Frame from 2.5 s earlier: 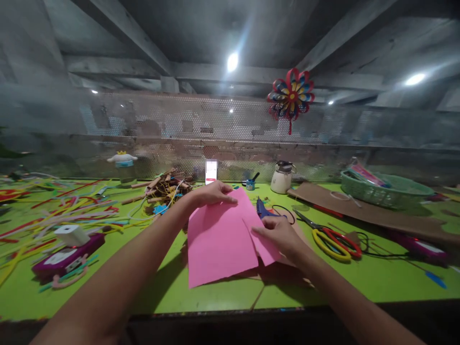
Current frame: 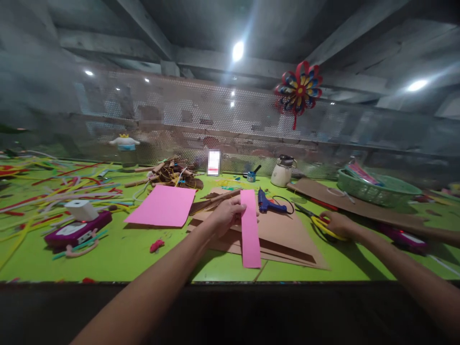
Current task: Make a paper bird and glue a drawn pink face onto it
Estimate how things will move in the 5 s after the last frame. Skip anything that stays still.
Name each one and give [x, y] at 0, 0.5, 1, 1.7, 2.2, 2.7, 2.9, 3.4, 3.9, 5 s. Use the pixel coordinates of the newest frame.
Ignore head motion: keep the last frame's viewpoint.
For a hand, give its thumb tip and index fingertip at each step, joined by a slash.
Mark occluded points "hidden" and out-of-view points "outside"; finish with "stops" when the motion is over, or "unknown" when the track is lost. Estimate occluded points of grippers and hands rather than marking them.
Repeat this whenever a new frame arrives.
pink paper strip: [250, 228] [253, 197] [225, 167] [244, 173] [243, 177] [243, 177] [243, 178] [244, 177] [246, 180] [260, 229]
red and yellow scissors: [322, 224] [343, 213] [264, 235] [247, 229] [245, 231] [240, 231] [239, 230] [240, 232] [240, 232] [295, 230]
small pink paper cutout: hidden hidden hidden hidden hidden hidden hidden hidden [220, 187] [243, 202]
left hand: [251, 208]/[254, 203] [238, 197]/[234, 191] [220, 180]/[215, 178] [230, 186]/[230, 183] [230, 186]/[230, 183] [230, 187]/[229, 183] [230, 187]/[229, 184] [231, 188]/[231, 184] [231, 188]/[230, 186] [249, 204]/[247, 204]
right hand: [327, 227]/[320, 222] [329, 223]/[327, 215] [256, 218]/[254, 230] [241, 216]/[240, 227] [237, 222]/[236, 211] [236, 217]/[237, 229] [235, 218]/[238, 230] [235, 217]/[238, 230] [235, 219]/[237, 231] [302, 233]/[295, 225]

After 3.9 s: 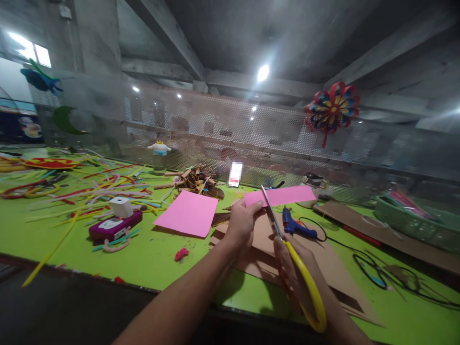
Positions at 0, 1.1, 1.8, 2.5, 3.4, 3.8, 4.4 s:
pink paper strip: [286, 196] [304, 255] stops
red and yellow scissors: [287, 254] [333, 259] [378, 278] stops
small pink paper cutout: [253, 198] [275, 218] [281, 225] [287, 229] [291, 240] [288, 239] [288, 237]
left hand: [265, 202]/[263, 199] [282, 222]/[279, 221] [284, 229]/[280, 223] [288, 227]/[282, 229] [306, 245]/[294, 245] [300, 243]/[290, 245] [295, 244]/[289, 243]
right hand: [274, 237]/[271, 250] [342, 266]/[330, 253] [284, 220]/[292, 234] [296, 221]/[288, 219] [296, 241]/[295, 243] [294, 238]/[293, 240] [291, 236]/[291, 235]

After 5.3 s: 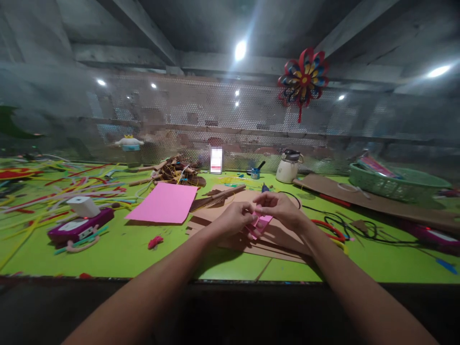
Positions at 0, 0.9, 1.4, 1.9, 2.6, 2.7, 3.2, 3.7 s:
small pink paper cutout: [255, 208] [256, 210] [259, 205] [254, 211] [256, 203] [255, 203] [247, 196] [248, 198]
left hand: [262, 217]/[258, 219] [263, 213]/[257, 220] [262, 210]/[257, 221] [262, 213]/[257, 225] [257, 205]/[249, 218] [256, 204]/[248, 216] [252, 201]/[248, 209] [249, 196]/[246, 209]
right hand: [257, 211]/[255, 205] [256, 206]/[260, 208] [256, 204]/[264, 210] [257, 205]/[261, 212] [259, 199]/[263, 211] [259, 198]/[264, 210] [255, 195]/[260, 209] [253, 198]/[258, 211]

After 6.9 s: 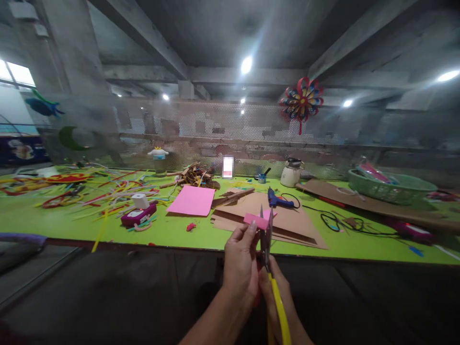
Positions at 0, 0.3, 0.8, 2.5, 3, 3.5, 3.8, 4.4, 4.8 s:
red and yellow scissors: [270, 266] [271, 267] [270, 269] [271, 276] [272, 279] [272, 286] [273, 288] stops
small pink paper cutout: [256, 221] [258, 223] [256, 227] [255, 230] [254, 232] [253, 234] [252, 235] stops
right hand: [259, 267]/[250, 257] [261, 267]/[250, 258] [259, 268]/[250, 262] [261, 274]/[254, 273] [263, 278]/[254, 277] [264, 285]/[255, 280] [265, 288]/[255, 284] [267, 292]/[258, 294] [265, 293]/[257, 297]

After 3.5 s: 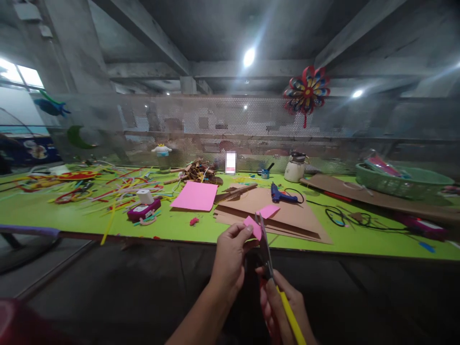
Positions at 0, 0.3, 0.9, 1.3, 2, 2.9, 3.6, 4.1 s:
small pink paper cutout: [253, 228] [253, 229] [253, 230] [250, 230] [255, 241] [258, 246] [259, 245] [256, 248]
right hand: [265, 277]/[256, 273] [266, 280]/[257, 277] [267, 284]/[259, 286] [265, 285]/[258, 289] [268, 284]/[257, 279] [271, 280]/[255, 266] [273, 276]/[255, 263] [277, 281]/[259, 272]

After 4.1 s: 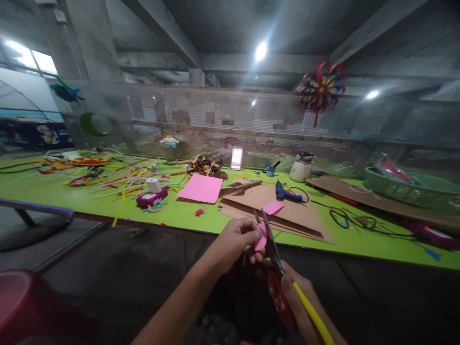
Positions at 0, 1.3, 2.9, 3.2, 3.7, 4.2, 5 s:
red and yellow scissors: [281, 273] [293, 281] [341, 214] stops
small pink paper cutout: [261, 239] [259, 246] [269, 220] [269, 223] [273, 227] [273, 233] [283, 241]
left hand: [270, 233]/[260, 239] [270, 243]/[265, 250] [272, 218]/[273, 210] [272, 222]/[274, 211] [277, 231]/[279, 217] [277, 228]/[275, 235] [292, 240]/[282, 250]
right hand: [280, 271]/[261, 263] [293, 288]/[274, 275] [273, 216]/[266, 220] [272, 223]/[263, 221] [272, 230]/[269, 230] [276, 232]/[276, 239] [283, 231]/[285, 239]

